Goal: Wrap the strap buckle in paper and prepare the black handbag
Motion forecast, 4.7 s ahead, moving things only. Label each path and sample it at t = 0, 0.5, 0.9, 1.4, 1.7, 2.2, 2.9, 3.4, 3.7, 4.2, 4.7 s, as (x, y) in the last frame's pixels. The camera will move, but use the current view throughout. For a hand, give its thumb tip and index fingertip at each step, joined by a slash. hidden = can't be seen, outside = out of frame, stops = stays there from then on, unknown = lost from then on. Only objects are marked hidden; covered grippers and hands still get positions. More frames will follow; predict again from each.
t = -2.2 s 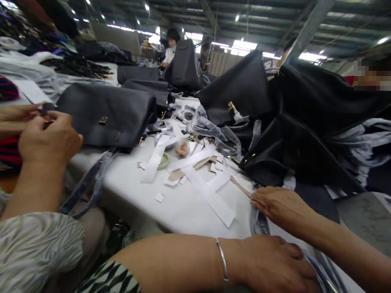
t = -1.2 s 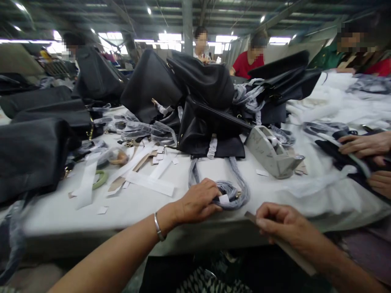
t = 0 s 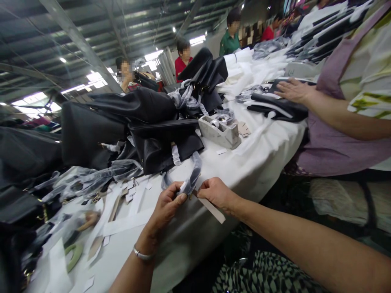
brown and white paper strip: (209, 207) (214, 216) (208, 210) (211, 213) (209, 212) (207, 214) (212, 221) (211, 217) (214, 216) (204, 215) (205, 213)
coiled plastic-wrapped strap: (188, 183) (194, 185) (192, 185) (192, 185) (191, 185) (191, 186) (195, 189) (195, 191) (196, 191) (191, 192) (192, 191)
left hand: (187, 194)/(188, 190) (190, 199)/(189, 193) (189, 197)/(188, 191) (188, 199)/(187, 193) (186, 201)/(187, 195) (187, 201)/(188, 195) (196, 204)/(195, 197) (196, 207)/(193, 187) (198, 208)/(195, 193) stops
right hand: (197, 195)/(200, 195) (196, 200)/(199, 199) (195, 196)/(194, 196) (195, 197)/(193, 196) (194, 193)/(197, 193) (200, 199)/(198, 196) (215, 218)/(225, 234) (202, 210)/(209, 219) (204, 208)/(210, 218) (195, 190)/(189, 189) (197, 190)/(194, 194)

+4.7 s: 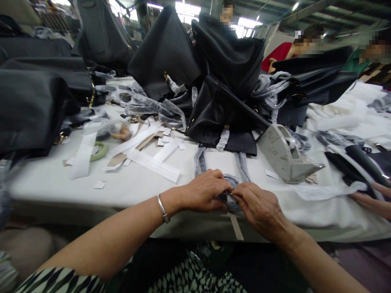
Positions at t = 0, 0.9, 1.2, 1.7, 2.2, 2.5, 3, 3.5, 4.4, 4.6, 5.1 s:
brown and white paper strip: (235, 225) (234, 223) (239, 213) (235, 203) (233, 198) stops
left hand: (226, 209)/(230, 195) (228, 210)/(232, 200) (223, 205)/(229, 202) (234, 212)/(235, 204) (232, 198)/(231, 202) (231, 199)/(229, 198) (231, 199)/(228, 187) (233, 201)/(235, 198) (229, 193)/(227, 192) (232, 194)/(230, 198) (234, 198)/(233, 198)
right hand: (239, 195)/(232, 195) (244, 227)/(232, 221) (248, 216)/(237, 212) (244, 203)/(241, 206) (240, 198)/(232, 194) (240, 196)/(231, 194) (237, 191)/(233, 194) (237, 192)/(234, 194) (235, 189)/(234, 191) stops

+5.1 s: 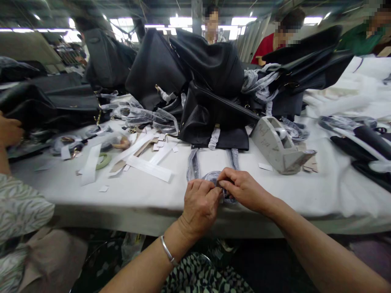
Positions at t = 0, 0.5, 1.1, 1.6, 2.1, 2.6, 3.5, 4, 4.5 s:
brown and white paper strip: (221, 190) (219, 191) (217, 196) (218, 198) (219, 196) stops
left hand: (220, 191)/(221, 192) (220, 192)/(217, 195) (215, 192)/(215, 193) (218, 195)/(220, 195) (217, 199)/(222, 198) (220, 198)/(220, 196) stops
right hand: (221, 182)/(220, 186) (224, 189)/(220, 191) (226, 200)/(217, 199) (229, 208)/(217, 201) (227, 208)/(219, 201) (238, 210)/(223, 203) (286, 143)/(292, 148) (297, 138)/(299, 144) (288, 134)/(293, 141)

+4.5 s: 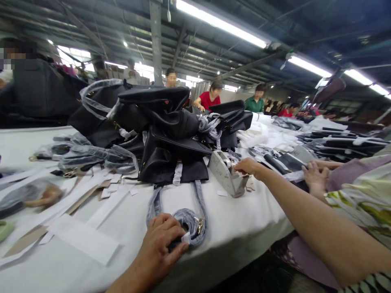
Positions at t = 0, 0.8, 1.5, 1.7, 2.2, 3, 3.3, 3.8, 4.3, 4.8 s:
coiled plastic-wrapped strap: (186, 226) (190, 227) (183, 228) (178, 228) (177, 225) (180, 225) (181, 228) stops
piece of clear tape: hidden (249, 181) (184, 245) (184, 244) (184, 241) (191, 257) (186, 245) (185, 249) (185, 256) (185, 255)
right hand: (231, 165)/(235, 169) (246, 181)/(250, 185) (183, 244)/(184, 257) (184, 241)/(185, 251) (188, 238)/(185, 248) (188, 242)/(188, 248) (187, 248)/(188, 256) (189, 263)/(192, 262) (185, 278)/(185, 282) (182, 269)/(184, 274)

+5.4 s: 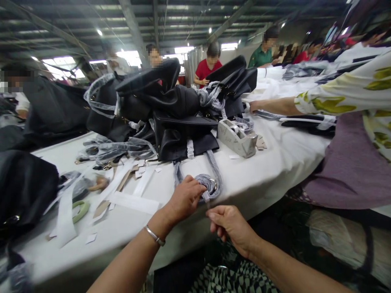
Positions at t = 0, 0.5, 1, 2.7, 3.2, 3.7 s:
brown and white paper strip: (206, 196) (205, 193) (200, 182) (205, 190) (212, 192) (212, 192)
coiled plastic-wrapped strap: (205, 186) (205, 185) (204, 176) (206, 181) (209, 186) (209, 186)
left hand: (200, 191)/(205, 191) (202, 199)/(205, 193) (201, 188)/(202, 184) (206, 195)/(206, 193) (189, 199)/(196, 183) (169, 161)/(171, 156)
right hand: (207, 211)/(207, 215) (210, 209)/(209, 214) (205, 192)/(203, 196) (227, 187)/(223, 187) unknown

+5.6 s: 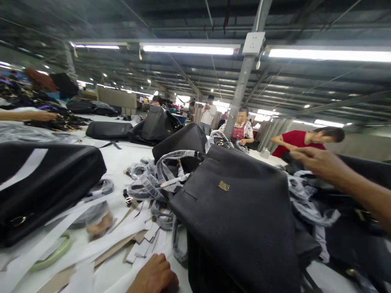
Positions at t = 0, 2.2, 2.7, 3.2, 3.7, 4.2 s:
black handbag with gold clasp: (235, 212) outside outside outside outside (198, 260)
right hand: (288, 151)/(288, 152) (305, 256)/(305, 223) (180, 220)/(179, 197) outside/(208, 254) outside outside/(282, 265)

